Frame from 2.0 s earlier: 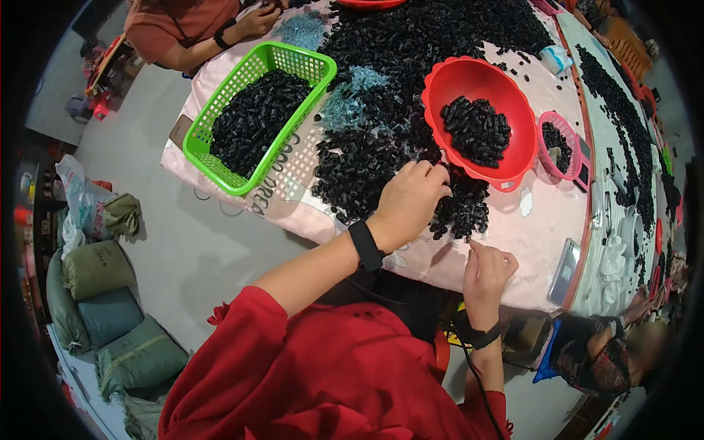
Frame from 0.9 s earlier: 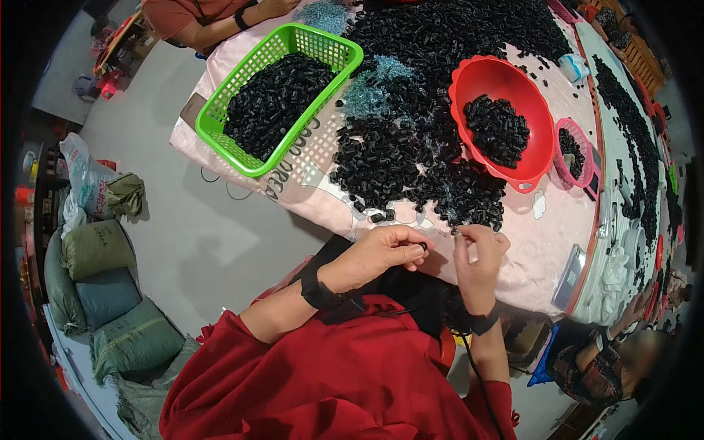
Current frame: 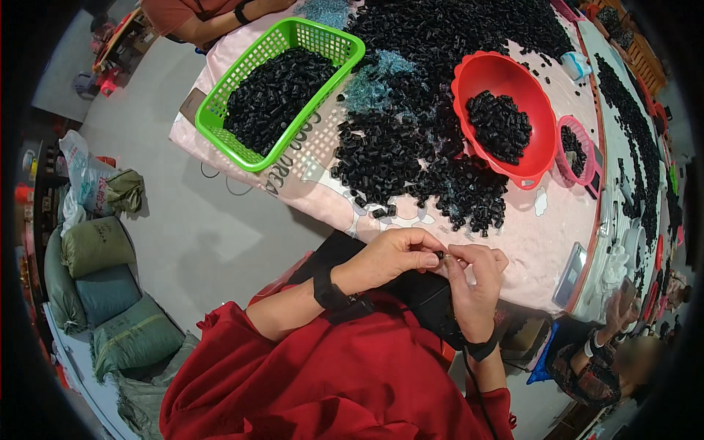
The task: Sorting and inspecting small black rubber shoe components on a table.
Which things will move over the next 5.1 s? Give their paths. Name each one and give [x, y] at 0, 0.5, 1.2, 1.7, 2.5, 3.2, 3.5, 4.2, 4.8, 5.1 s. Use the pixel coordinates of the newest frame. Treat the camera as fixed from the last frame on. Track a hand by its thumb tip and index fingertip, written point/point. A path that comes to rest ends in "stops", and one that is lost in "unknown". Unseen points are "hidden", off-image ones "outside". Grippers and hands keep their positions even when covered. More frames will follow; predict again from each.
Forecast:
left hand: [435, 257]/[443, 251] [433, 262]/[442, 257] [435, 271]/[442, 267] [433, 266]/[440, 262] [439, 264]/[446, 259] [439, 266]/[446, 257] [437, 267]/[444, 261] [442, 264]/[447, 265] [444, 262]/[446, 267] [441, 266]/[437, 277]
right hand: [448, 262]/[449, 254] [457, 257]/[457, 246] [458, 235]/[461, 229] [469, 236]/[473, 226] [460, 263]/[460, 251] [454, 265]/[455, 250] [444, 275]/[453, 252] [442, 276]/[452, 253] [440, 275]/[453, 256] [436, 279]/[448, 266]

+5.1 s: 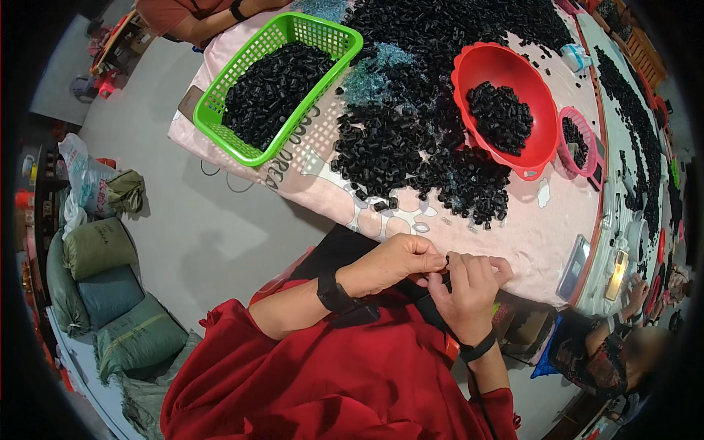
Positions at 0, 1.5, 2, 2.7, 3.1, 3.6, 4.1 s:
small black rubber component: hidden hidden [434, 245] [437, 241] [408, 250] [439, 249] [443, 253]
left hand: [443, 258]/[440, 270] [424, 235]/[423, 238] [427, 246]/[438, 238] [429, 237]/[442, 235] [430, 237]/[443, 234] [438, 253]/[451, 246] [439, 255]/[445, 249]
right hand: [439, 272]/[451, 258] [450, 232]/[449, 220] [462, 240]/[462, 229] [461, 251]/[462, 240] [462, 251]/[463, 241] [461, 254]/[465, 244] [456, 259]/[454, 249]

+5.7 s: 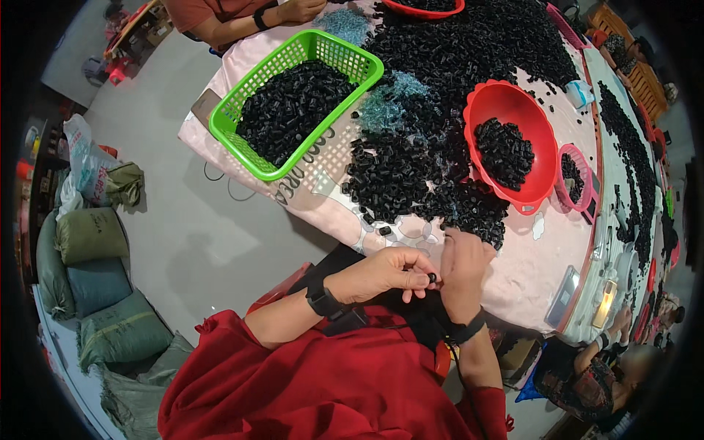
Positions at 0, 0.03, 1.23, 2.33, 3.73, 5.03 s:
left hand: [428, 283]/[434, 281] [428, 280]/[434, 278] [435, 274]/[438, 269] [441, 274]/[443, 272] [440, 277]/[442, 278] [433, 269]/[432, 286]
right hand: [443, 241]/[445, 232] [447, 243]/[449, 235] [447, 270]/[444, 263] [451, 272]/[451, 264] [437, 289]/[449, 276] [429, 291]/[443, 283]

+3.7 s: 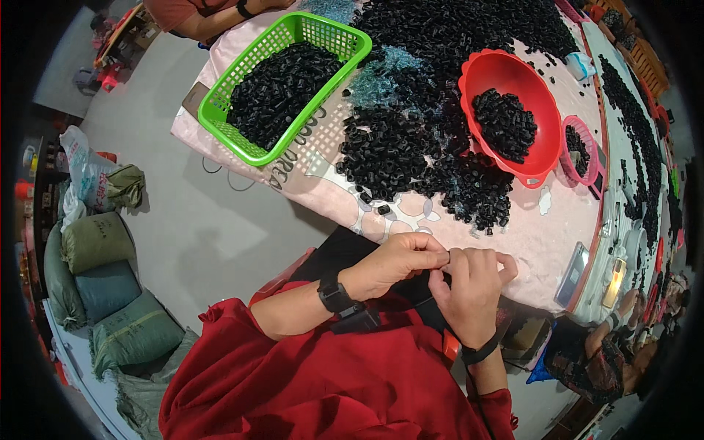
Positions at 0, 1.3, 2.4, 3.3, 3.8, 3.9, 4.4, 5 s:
small black rubber component: [449, 257] [438, 263] [378, 219] [443, 167] hidden hidden hidden hidden
left hand: [444, 256]/[447, 257] [437, 249]/[436, 267] [369, 204]/[392, 212] [434, 137]/[455, 170] [488, 125]/[490, 127] [502, 118]/[495, 117] [457, 181]/[459, 177] [418, 223]/[424, 211]
right hand: [441, 269]/[453, 256] [433, 271]/[447, 262] [406, 230]/[408, 221] [469, 242]/[468, 235] [470, 242]/[469, 235] [469, 242]/[469, 235] [471, 241]/[471, 227] [463, 230]/[465, 214]

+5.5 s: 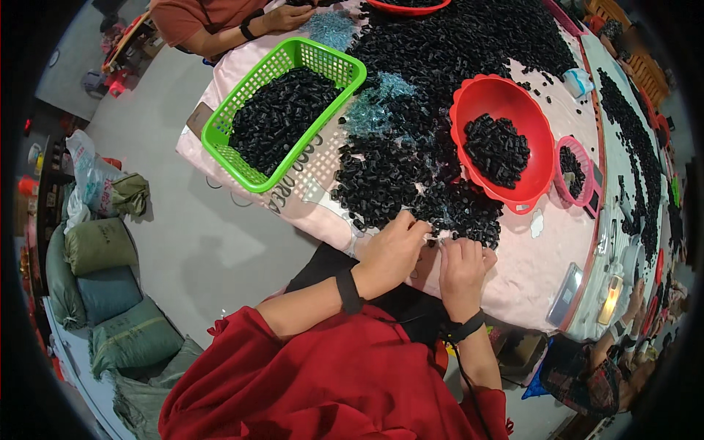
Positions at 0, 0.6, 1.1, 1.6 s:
left hand: [421, 242]/[425, 231] [429, 239]/[431, 235] [432, 235]/[432, 231] [415, 255]/[409, 258]
right hand: [445, 251]/[448, 241] [460, 256]/[463, 251] [459, 255]/[460, 248] [444, 245]/[446, 241]

